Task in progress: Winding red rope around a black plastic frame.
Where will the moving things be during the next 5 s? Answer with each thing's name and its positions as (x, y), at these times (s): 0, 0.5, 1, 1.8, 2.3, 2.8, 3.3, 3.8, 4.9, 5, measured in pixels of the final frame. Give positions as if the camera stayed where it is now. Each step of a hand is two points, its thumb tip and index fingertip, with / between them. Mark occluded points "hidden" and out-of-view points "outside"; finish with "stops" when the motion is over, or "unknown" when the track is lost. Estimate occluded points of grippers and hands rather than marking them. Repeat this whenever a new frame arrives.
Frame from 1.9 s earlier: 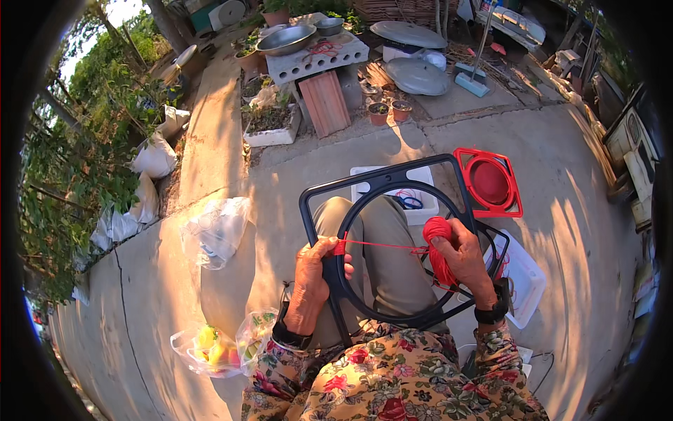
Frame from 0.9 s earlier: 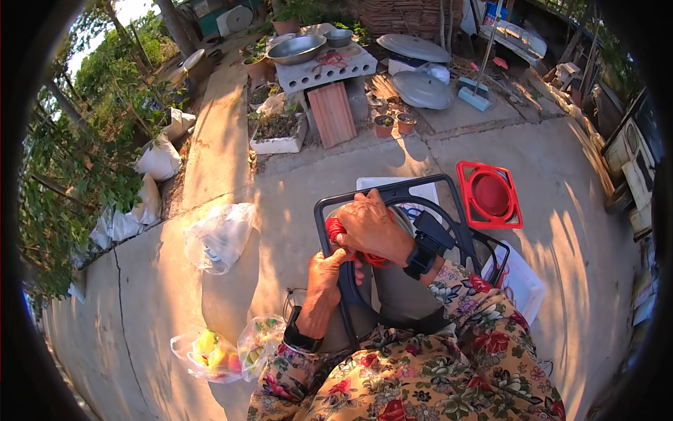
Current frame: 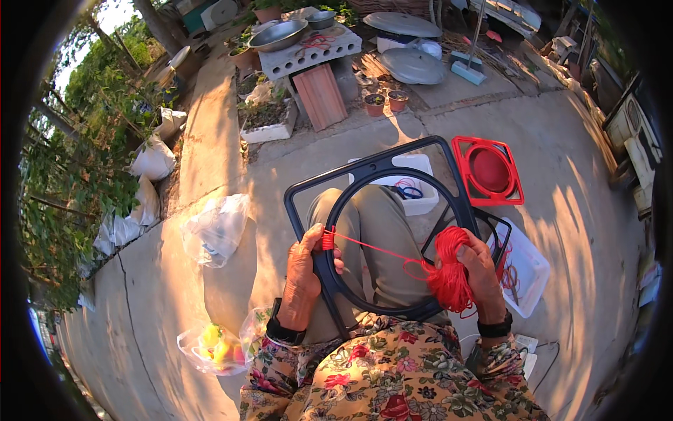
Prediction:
bundle of red rope: (450, 270) (348, 210) (333, 220) (450, 280) (393, 215) (357, 219) (327, 209) (478, 270) (455, 315) (470, 297)
left hand: (321, 228)/(328, 231) (325, 231)/(326, 235) (330, 232)/(331, 236) (326, 232)/(328, 229) (325, 229)/(331, 234) (336, 229)/(339, 233) (331, 230)/(337, 234) (326, 230)/(331, 231) (318, 231)/(329, 230) (323, 228)/(337, 233)
right hand: (459, 245)/(446, 239) (347, 222)/(353, 203) (333, 215)/(342, 205) (462, 256)/(451, 246) (386, 223)/(395, 204) (380, 215)/(381, 201) (318, 203)/(328, 187) (498, 234)/(471, 226) (440, 296)/(418, 294) (459, 274)/(439, 272)

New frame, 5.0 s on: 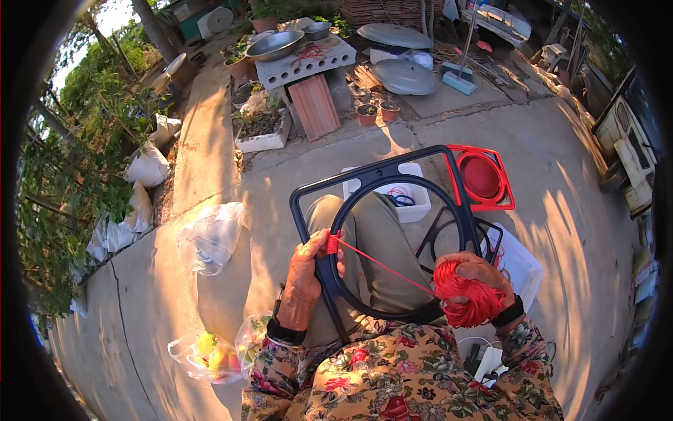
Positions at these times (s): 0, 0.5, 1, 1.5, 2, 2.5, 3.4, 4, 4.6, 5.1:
bundle of red rope: (466, 294) (468, 255) (386, 222) (339, 218) (347, 224) (387, 248) (398, 237) (350, 226) (335, 207) (449, 276)
left hand: (321, 231)/(335, 237) (323, 230)/(331, 240) (330, 231)/(337, 237) (330, 235)/(334, 239) (335, 235)/(339, 240) (329, 230)/(334, 232) (329, 226)/(335, 234) (334, 229)/(336, 237) (341, 232)/(342, 236) (334, 230)/(336, 232)
right hand: (454, 272)/(435, 271) (457, 225)/(448, 232) (375, 218)/(382, 205) (348, 232)/(347, 200) (327, 220)/(339, 211) (399, 205)/(380, 202) (384, 228)/(392, 220) (373, 218)/(372, 207) (337, 202)/(338, 193) (449, 246)/(438, 247)

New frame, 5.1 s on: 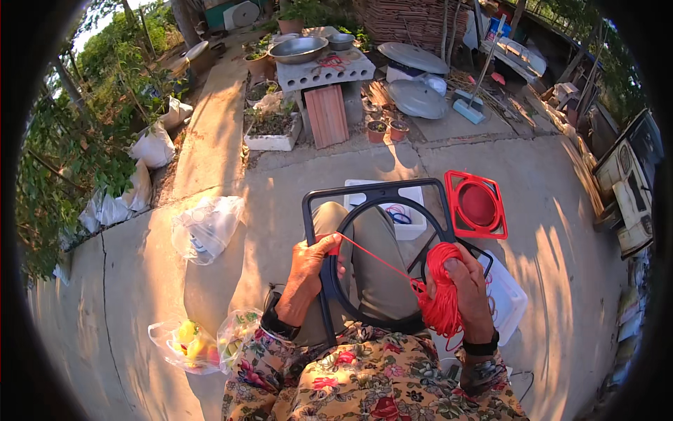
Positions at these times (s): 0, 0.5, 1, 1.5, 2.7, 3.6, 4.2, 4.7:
bundle of red rope: (442, 289) (442, 283) (445, 295) (447, 282) (340, 223) (450, 311) (440, 311) (448, 305)
right hand: (445, 261)/(434, 261) (436, 258)/(437, 265) (434, 273)/(442, 279) (439, 266)/(449, 268) (338, 223)/(346, 207) (448, 293)/(445, 291) (431, 296)/(433, 294) (439, 294)/(442, 293)

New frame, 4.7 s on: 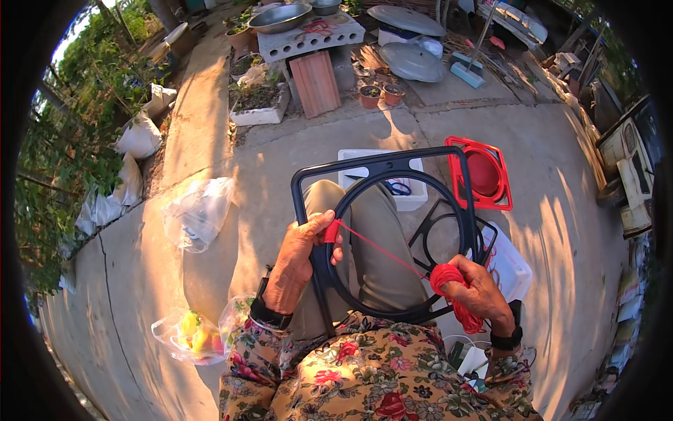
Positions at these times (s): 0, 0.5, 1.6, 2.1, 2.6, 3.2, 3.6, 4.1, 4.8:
bundle of red rope: (453, 294) (351, 208) (327, 181) (456, 305) (437, 318) (439, 312) (389, 217) (337, 213) (325, 186)
left hand: (329, 211)/(332, 225) (338, 219)/(337, 224) (331, 222)/(332, 225) (325, 218)/(328, 220) (314, 216)/(323, 212) (321, 214)/(328, 222) (324, 216)/(328, 222) (326, 216)/(329, 223) (331, 218)/(332, 221)
right hand: (444, 282)/(447, 278) (346, 211)/(348, 190) (349, 163)/(347, 155) (468, 278)/(449, 276) (432, 298)/(421, 298) (425, 302)/(421, 297) (380, 213)/(389, 201) (355, 223)/(358, 203) (325, 179)/(333, 171)

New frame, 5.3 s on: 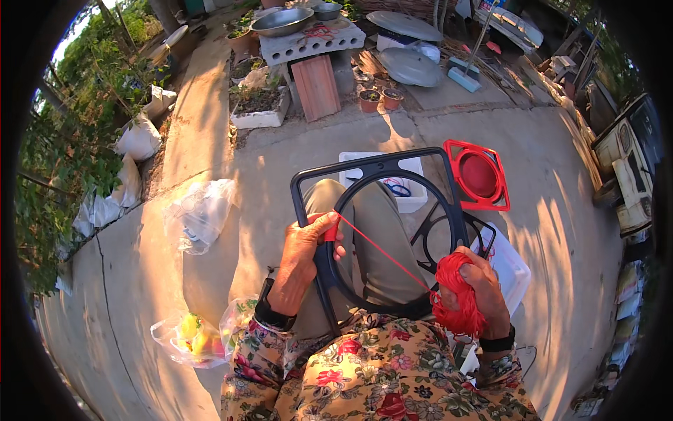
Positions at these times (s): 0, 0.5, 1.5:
black plastic frame with ring: (383, 238) (387, 233) (395, 228)
bundle of red rope: (457, 295) (443, 296) (443, 304)
right hand: (461, 264)/(448, 265) (433, 274)/(432, 279) (433, 288)/(429, 291)

